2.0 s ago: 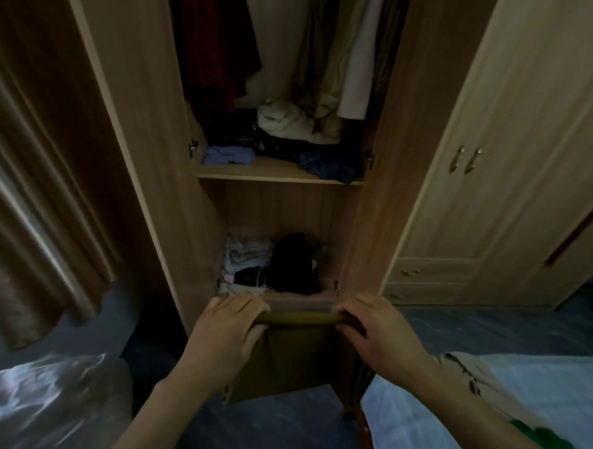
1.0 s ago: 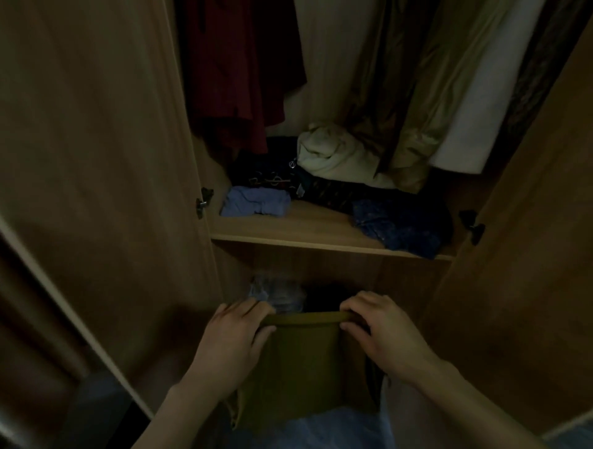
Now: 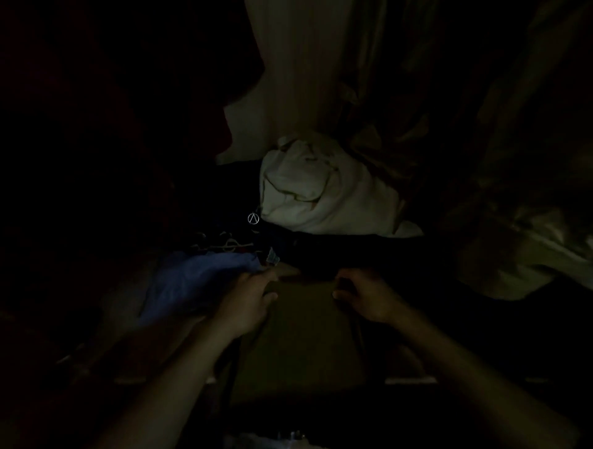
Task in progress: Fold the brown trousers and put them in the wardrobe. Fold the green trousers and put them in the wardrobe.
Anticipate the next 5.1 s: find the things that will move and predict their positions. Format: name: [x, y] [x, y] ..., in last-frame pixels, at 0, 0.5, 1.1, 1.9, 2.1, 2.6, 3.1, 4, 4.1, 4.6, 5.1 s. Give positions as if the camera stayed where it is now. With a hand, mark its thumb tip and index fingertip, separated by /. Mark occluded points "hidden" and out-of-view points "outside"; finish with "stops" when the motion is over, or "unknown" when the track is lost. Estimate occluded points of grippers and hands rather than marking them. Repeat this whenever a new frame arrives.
olive-brown trousers: [301, 341] [306, 326] [305, 318] [305, 318] [305, 318] [305, 318] [305, 318] hidden hidden hidden hidden
left hand: [277, 295]/[279, 290] [292, 291]/[287, 272] [294, 357]/[289, 323] outside/[294, 418] outside unknown
right hand: [335, 294]/[336, 289] [321, 291]/[323, 273] [297, 376]/[309, 334] outside outside unknown

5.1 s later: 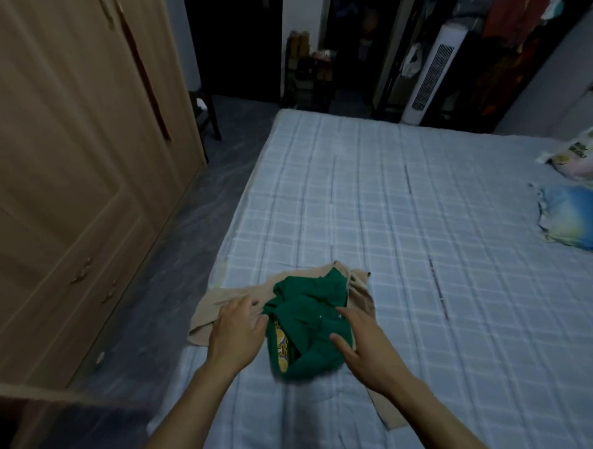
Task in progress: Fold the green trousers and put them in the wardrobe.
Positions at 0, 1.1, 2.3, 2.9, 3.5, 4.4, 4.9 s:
green trousers: [308, 321] [312, 315] [372, 294] [508, 321] [558, 321] [535, 308] [509, 321]
left hand: [263, 314]/[257, 302] [275, 314]/[273, 314] [413, 236]/[386, 216] [584, 248]/[539, 226] [513, 298]/[516, 251] [416, 198]/[432, 210] [411, 246]/[410, 241]
right hand: [332, 332]/[336, 305] [279, 326]/[290, 307] [440, 187]/[443, 190] outside outside outside outside

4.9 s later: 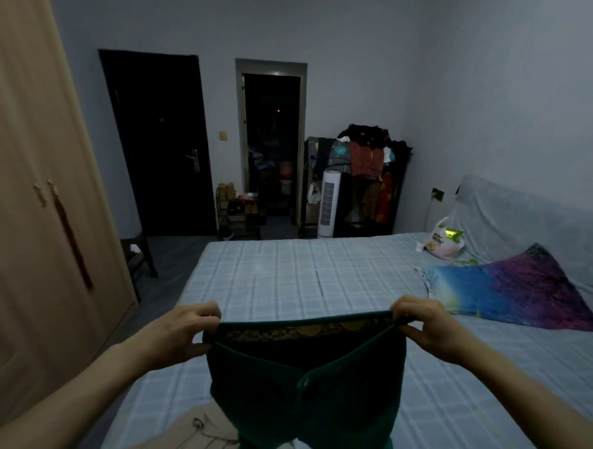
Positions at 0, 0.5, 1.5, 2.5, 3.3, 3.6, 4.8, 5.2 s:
green trousers: [306, 389] [309, 379] [306, 376] [292, 375] [311, 388] [302, 389] [526, 405] [415, 303]
left hand: [217, 344]/[208, 341] [201, 324]/[210, 328] [198, 316]/[201, 310] [289, 299]/[297, 296] [271, 328]/[283, 292] [295, 304]/[298, 273] [485, 309]/[476, 283] [387, 216]/[382, 202]
right hand: [399, 326]/[397, 325] [415, 300]/[405, 302] [419, 309]/[416, 301] [289, 309]/[292, 299] [347, 296]/[339, 288] [385, 292]/[380, 277] [564, 283]/[551, 271] [458, 205]/[460, 198]

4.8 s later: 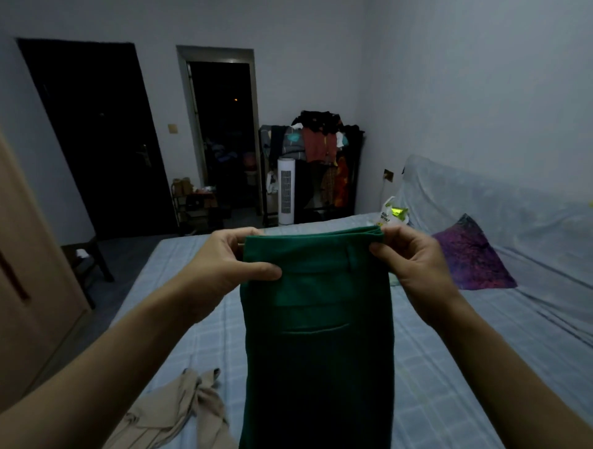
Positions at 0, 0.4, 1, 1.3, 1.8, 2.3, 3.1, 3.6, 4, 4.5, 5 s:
green trousers: [318, 352] [286, 276] [295, 316] [309, 411] [295, 391] [296, 403] [299, 422] [301, 423] [300, 410] [297, 377] [297, 385]
left hand: [279, 273]/[281, 250] [263, 197]/[257, 185] [266, 322]/[263, 316] [277, 418]/[274, 407] [271, 369]/[266, 361] [281, 359]/[274, 349] [294, 432]/[292, 408] outside outside [274, 356]/[277, 346] [294, 378]/[293, 365]
right hand: [373, 244]/[367, 235] [327, 183]/[326, 176] [334, 304]/[333, 300] [346, 382]/[343, 377] [328, 351]/[325, 348] [316, 351]/[323, 344] [304, 431]/[307, 403] outside outside [319, 358]/[318, 356] [298, 381]/[304, 363]

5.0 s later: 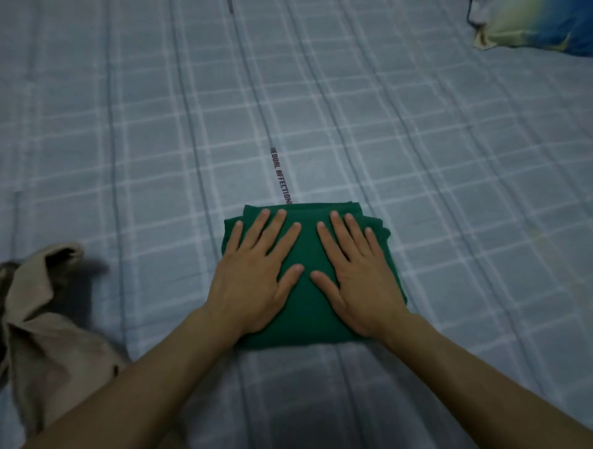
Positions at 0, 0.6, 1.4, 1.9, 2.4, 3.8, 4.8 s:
green trousers: [308, 275] [309, 273] [313, 340] hidden hidden hidden hidden
left hand: [301, 262]/[295, 223] [288, 356]/[294, 300] [216, 390]/[239, 338] unknown
right hand: [313, 269]/[325, 222] [323, 346]/[336, 293] [380, 363]/[368, 332] unknown

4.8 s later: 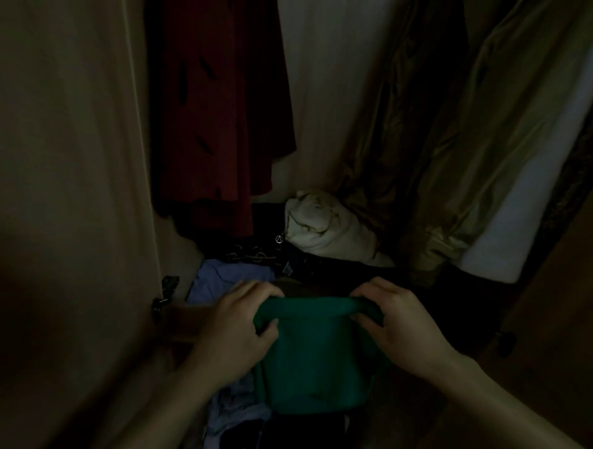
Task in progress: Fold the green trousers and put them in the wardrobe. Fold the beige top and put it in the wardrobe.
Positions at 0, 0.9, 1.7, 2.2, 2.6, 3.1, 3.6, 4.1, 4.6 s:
green trousers: [317, 354] [308, 316] [312, 315] [312, 315] [312, 315] [312, 315] [312, 315] hidden hidden
left hand: [277, 318]/[282, 304] [289, 273]/[294, 264] [299, 296]/[290, 295] [301, 305]/[295, 298] [317, 319]/[316, 306] [431, 428]/[416, 397] outside unknown
right hand: [351, 315]/[346, 300] [337, 277]/[336, 274] [316, 305]/[328, 289] [323, 315]/[342, 299] [348, 343]/[369, 322] outside/[513, 448] outside unknown

